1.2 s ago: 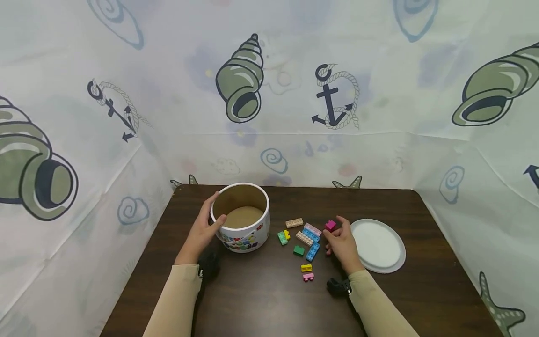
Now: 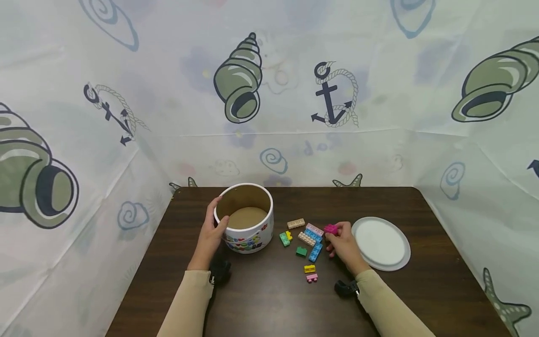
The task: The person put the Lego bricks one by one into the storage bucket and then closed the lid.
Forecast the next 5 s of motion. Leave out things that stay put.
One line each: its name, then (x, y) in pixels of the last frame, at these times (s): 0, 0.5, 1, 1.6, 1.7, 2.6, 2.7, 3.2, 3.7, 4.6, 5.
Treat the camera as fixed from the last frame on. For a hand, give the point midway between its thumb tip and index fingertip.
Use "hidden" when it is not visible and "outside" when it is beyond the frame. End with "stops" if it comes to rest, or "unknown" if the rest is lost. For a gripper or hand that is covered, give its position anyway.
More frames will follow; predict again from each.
magenta Lego brick: (332, 229) (328, 229) (319, 213) (289, 183) (283, 179) (248, 182) (248, 182) (248, 202) hidden hidden hidden
right hand: (323, 229) (321, 228) (313, 213) (283, 184) (276, 180) (244, 183) (244, 184) (243, 188) (249, 188) (307, 210) (313, 222)

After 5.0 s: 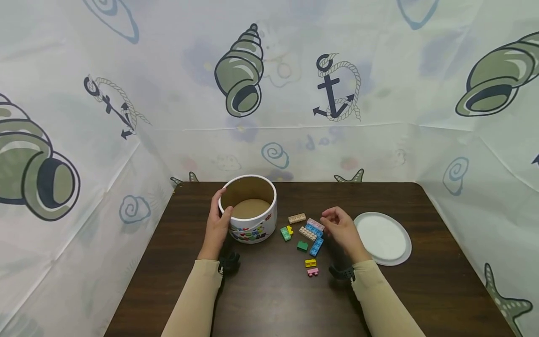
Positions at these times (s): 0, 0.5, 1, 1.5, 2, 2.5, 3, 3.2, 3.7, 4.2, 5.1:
long pale pink Lego brick: (316, 224) (316, 224) (316, 224) (315, 223) (321, 220) (324, 221) (327, 219) (327, 212) (319, 188) (301, 171) (257, 165)
right hand: (315, 217) (317, 220) (316, 224) (315, 229) (316, 228) (321, 219) (321, 215) (321, 209) (315, 189) (293, 177) (250, 173)

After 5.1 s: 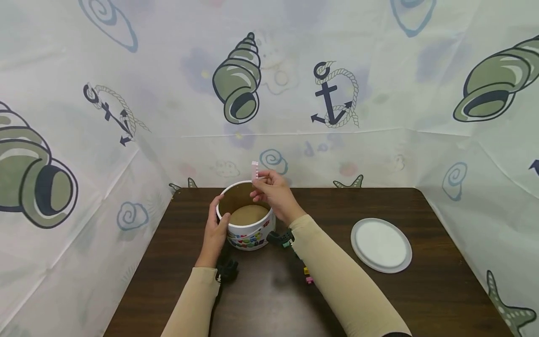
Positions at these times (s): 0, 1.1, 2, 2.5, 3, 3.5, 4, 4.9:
long pale pink Lego brick: (255, 170) (247, 222) hidden hidden hidden hidden hidden hidden
right hand: (248, 178) (245, 186) (255, 192) (272, 205) (296, 221) (311, 230) (310, 235) (307, 240)

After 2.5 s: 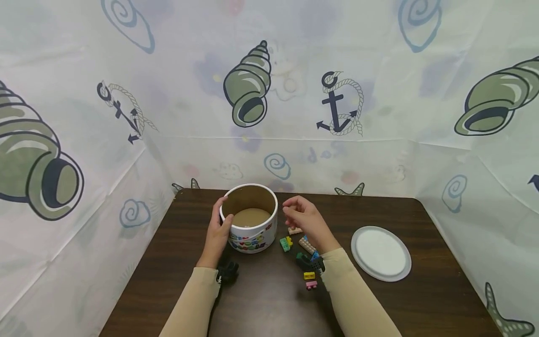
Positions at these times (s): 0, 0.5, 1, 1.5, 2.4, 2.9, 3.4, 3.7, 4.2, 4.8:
long blue Lego brick: (313, 240) (313, 240) (313, 240) (313, 240) (313, 240) (315, 240) (320, 229) (315, 234) (319, 234) (318, 210)
right hand: (277, 207) (300, 224) (313, 233) (312, 238) (309, 243) (311, 242) (313, 238) (312, 236) (315, 233) (317, 209)

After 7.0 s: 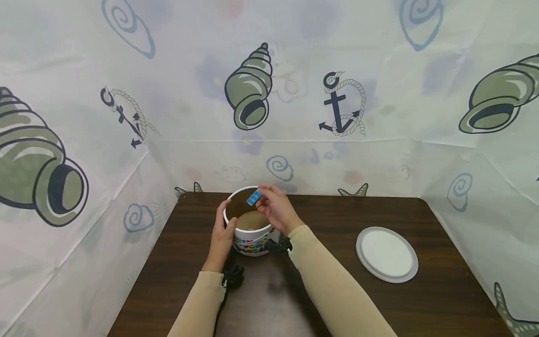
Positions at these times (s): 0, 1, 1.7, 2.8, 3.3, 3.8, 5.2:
long blue Lego brick: (254, 198) (261, 217) stops
small yellow Lego brick: (315, 277) (315, 277) (315, 277) (316, 278) (315, 273) (321, 269) (329, 235)
small pink Lego brick: (317, 286) (317, 286) (317, 286) (316, 287) (315, 279) (317, 276) (320, 265)
right hand: (252, 188) (263, 194) (305, 212) (307, 275) (306, 275) (310, 270) (322, 237)

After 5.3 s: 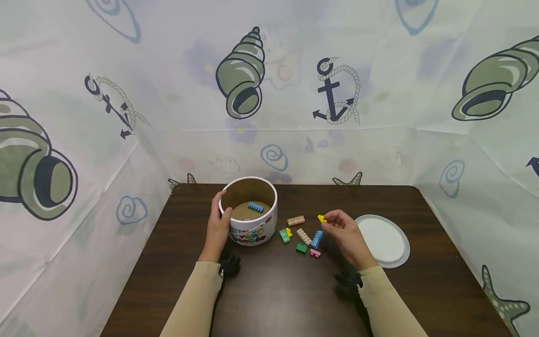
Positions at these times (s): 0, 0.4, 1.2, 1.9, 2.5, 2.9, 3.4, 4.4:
small yellow Lego brick: (322, 219) (304, 187) (252, 178) hidden hidden hidden hidden hidden
right hand: (315, 221) (297, 191) (247, 180) (256, 183) (279, 188) (294, 197) (311, 216) (308, 234)

